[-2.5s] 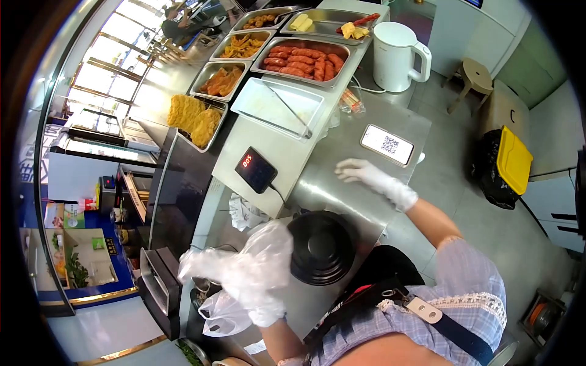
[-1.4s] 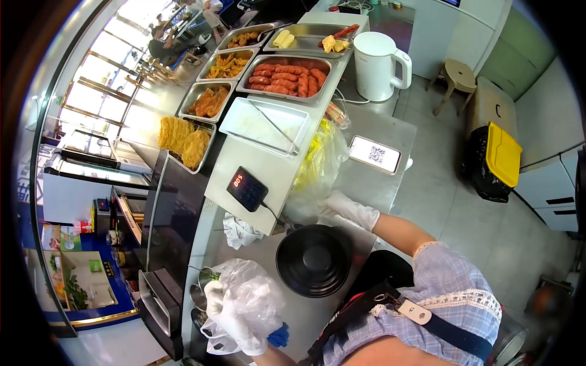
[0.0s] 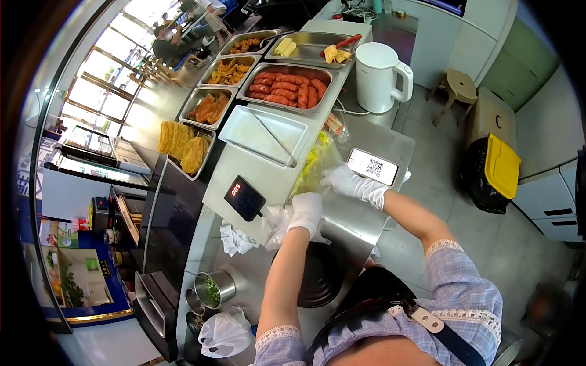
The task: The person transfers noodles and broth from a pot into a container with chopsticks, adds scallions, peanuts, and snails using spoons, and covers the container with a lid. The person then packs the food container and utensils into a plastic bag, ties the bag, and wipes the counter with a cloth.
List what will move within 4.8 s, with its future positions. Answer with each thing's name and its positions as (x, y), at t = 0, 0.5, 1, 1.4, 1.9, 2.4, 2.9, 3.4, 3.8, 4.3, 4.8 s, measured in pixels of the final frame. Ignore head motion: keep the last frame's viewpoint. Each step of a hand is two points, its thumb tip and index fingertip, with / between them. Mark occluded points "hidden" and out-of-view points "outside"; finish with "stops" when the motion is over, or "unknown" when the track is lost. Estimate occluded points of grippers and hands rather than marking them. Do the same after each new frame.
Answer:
crumpled clear plastic bag: (277, 226) (275, 218) (278, 217) (279, 217) (279, 217) (270, 229) (253, 247) (282, 232) (322, 226) (290, 225) (283, 227)
left hand: (316, 203)/(315, 205) (313, 206)/(314, 197) (317, 209)/(322, 198) (313, 205)/(315, 195) (314, 200)/(316, 194) (305, 210)/(302, 208) (288, 229)/(286, 230) (284, 218)/(280, 210) (239, 236)/(235, 225) (285, 246)/(287, 237) (277, 253)/(279, 245)
right hand: (334, 184)/(322, 184) (331, 180)/(332, 178) (328, 183)/(328, 180) (333, 179)/(334, 180) (336, 176)/(339, 176) (332, 166)/(335, 164) (343, 145)/(344, 143) (291, 220)/(288, 209) (324, 220)/(319, 217) (290, 216)/(294, 210) (288, 220)/(287, 217)

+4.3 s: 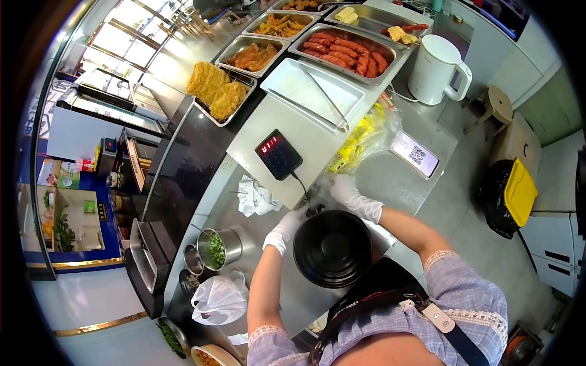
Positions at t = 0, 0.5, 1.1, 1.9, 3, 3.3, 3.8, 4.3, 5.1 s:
yellow and green utensil packet: hidden hidden hidden (243, 291) (195, 331) (206, 319) (218, 319) (215, 306) (214, 316)
yellow and green utensil packet: hidden hidden (353, 173) (266, 288) (276, 240) (372, 180) (358, 167) (348, 174) (348, 174)
left hand: (311, 214)/(314, 206) (303, 220)/(304, 212) (256, 253)/(261, 245) (258, 304)/(258, 297) (194, 333)/(191, 325) (197, 323)/(196, 313) (208, 323)/(208, 315) (215, 309)/(216, 303) (198, 328)/(199, 325)
right hand: (324, 184)/(328, 179) (324, 187)/(322, 184) (368, 171)/(368, 172) (281, 311)/(278, 303) (271, 285)/(269, 272) (378, 195)/(379, 188) (355, 169)/(357, 162) (244, 279)/(235, 265) (216, 306)/(216, 303)

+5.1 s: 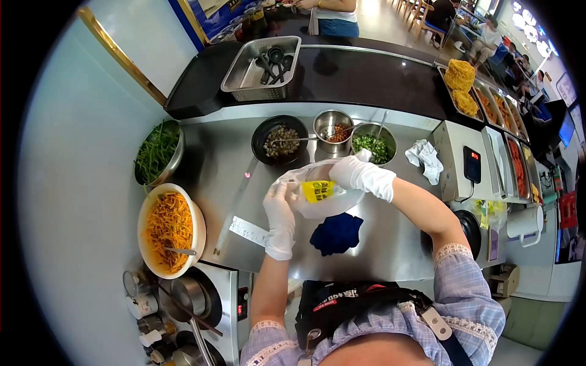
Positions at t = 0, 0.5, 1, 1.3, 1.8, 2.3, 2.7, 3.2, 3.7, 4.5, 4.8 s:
yellow and green utensil packet: (326, 190) (329, 181) (332, 184) (332, 183) (332, 181) (335, 180) (344, 185) (345, 181) (335, 181) (333, 188) (333, 187)
white plastic bag with food container: (323, 190) (329, 184) (333, 185) (333, 185) (333, 185) (333, 182) (343, 190) (332, 184) (333, 185) (329, 190) (328, 191)
left hand: (283, 180)/(291, 178) (302, 179)/(310, 175) (311, 176)/(314, 173) (311, 176)/(313, 172) (309, 176)/(311, 172) (308, 177)/(311, 172) (325, 179)/(327, 178) (340, 178)/(338, 177) (320, 173)/(321, 175) (328, 171)/(328, 168) (329, 161)/(326, 161)
right hand: (337, 184)/(335, 182) (355, 158)/(368, 155) (350, 150)/(363, 154) (358, 150)/(360, 160) (354, 151)/(357, 160) (359, 156)/(355, 158) (356, 156)/(352, 159) (357, 167)/(354, 166) (346, 167)/(344, 166) (330, 170)/(325, 155) (335, 178)/(331, 161)

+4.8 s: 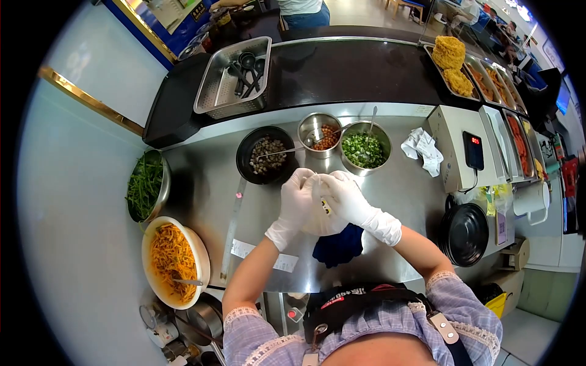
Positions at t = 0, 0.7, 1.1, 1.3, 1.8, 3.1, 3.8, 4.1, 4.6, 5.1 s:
yellow and green utensil packet: (326, 207) (324, 207) (316, 206) (313, 202) (308, 195) (314, 194) hidden hidden hidden hidden
white plastic bag with food container: (322, 209) (319, 209) (311, 209) (309, 205) (309, 203) (312, 202) (315, 201) stops
left hand: (318, 179)/(315, 180) (325, 193)/(321, 201) (313, 195)/(314, 202) (305, 197)/(310, 205) (282, 201)/(283, 200) (263, 185)/(274, 190) (315, 194)/(301, 172) (312, 188)/(300, 167) (304, 185)/(297, 166) (307, 195)/(311, 190)
right hand: (328, 196)/(320, 179) (323, 198)/(330, 197) (311, 197)/(319, 195) (310, 193)/(318, 191) (335, 192)/(341, 193) (344, 189)/(342, 190) (321, 196)/(312, 183) (326, 197)/(310, 178) (316, 195)/(307, 177) (316, 190)/(316, 190)

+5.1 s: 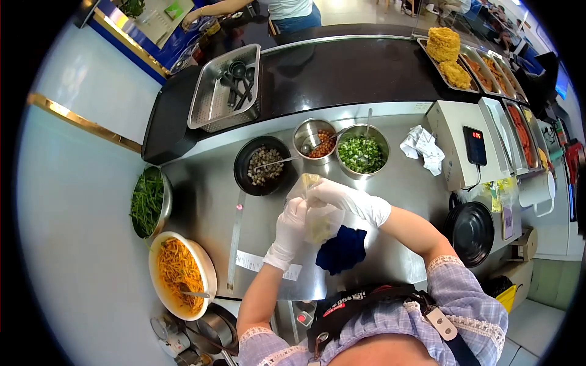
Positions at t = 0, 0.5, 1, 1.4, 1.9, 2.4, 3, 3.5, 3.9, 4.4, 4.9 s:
white plastic bag with food container: (317, 211) (314, 213) (314, 211) (323, 221) (404, 221) (459, 142) (465, 113) stops
left hand: (304, 207)/(307, 202) (301, 196)/(304, 190) (308, 192)/(315, 190) (338, 210)/(350, 210) (470, 208)/(465, 207) (524, 102)/(510, 109) (507, 81)/(500, 88) (499, 87)/(496, 68) (431, 251)/(435, 243) (262, 303)/(260, 297) (255, 264)/(259, 261)
right hand: (313, 200)/(314, 201) (314, 211)/(311, 208) (315, 213)/(315, 212) (329, 222)/(331, 219) (449, 209)/(448, 194) (472, 154)/(494, 141) (480, 162)/(499, 148) (486, 164)/(504, 147) (505, 195)/(504, 179) (331, 266)/(327, 249) (282, 271)/(277, 255)

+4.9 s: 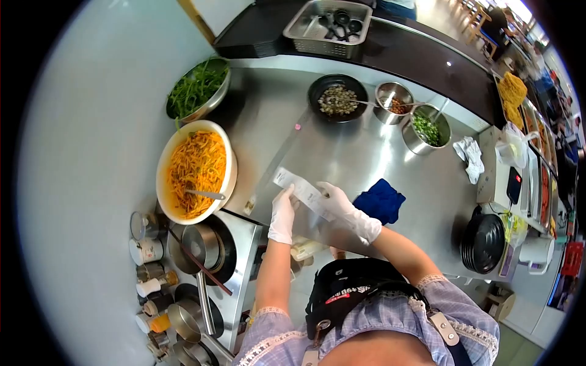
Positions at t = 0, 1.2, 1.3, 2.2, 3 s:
dark blue cloth: (380, 202) (380, 202) (380, 202) (380, 144) (371, 211)
white paper order slip: (305, 192) (472, 148) hidden hidden hidden
left hand: (291, 184)/(293, 184) (474, 138)/(468, 135) (475, 142)/(468, 130) (289, 253)/(290, 247) (302, 234)/(306, 230)
right hand: (319, 199)/(318, 183) (479, 166)/(479, 162) (488, 160)/(490, 156) (373, 146)/(375, 130) (367, 223)/(368, 213)

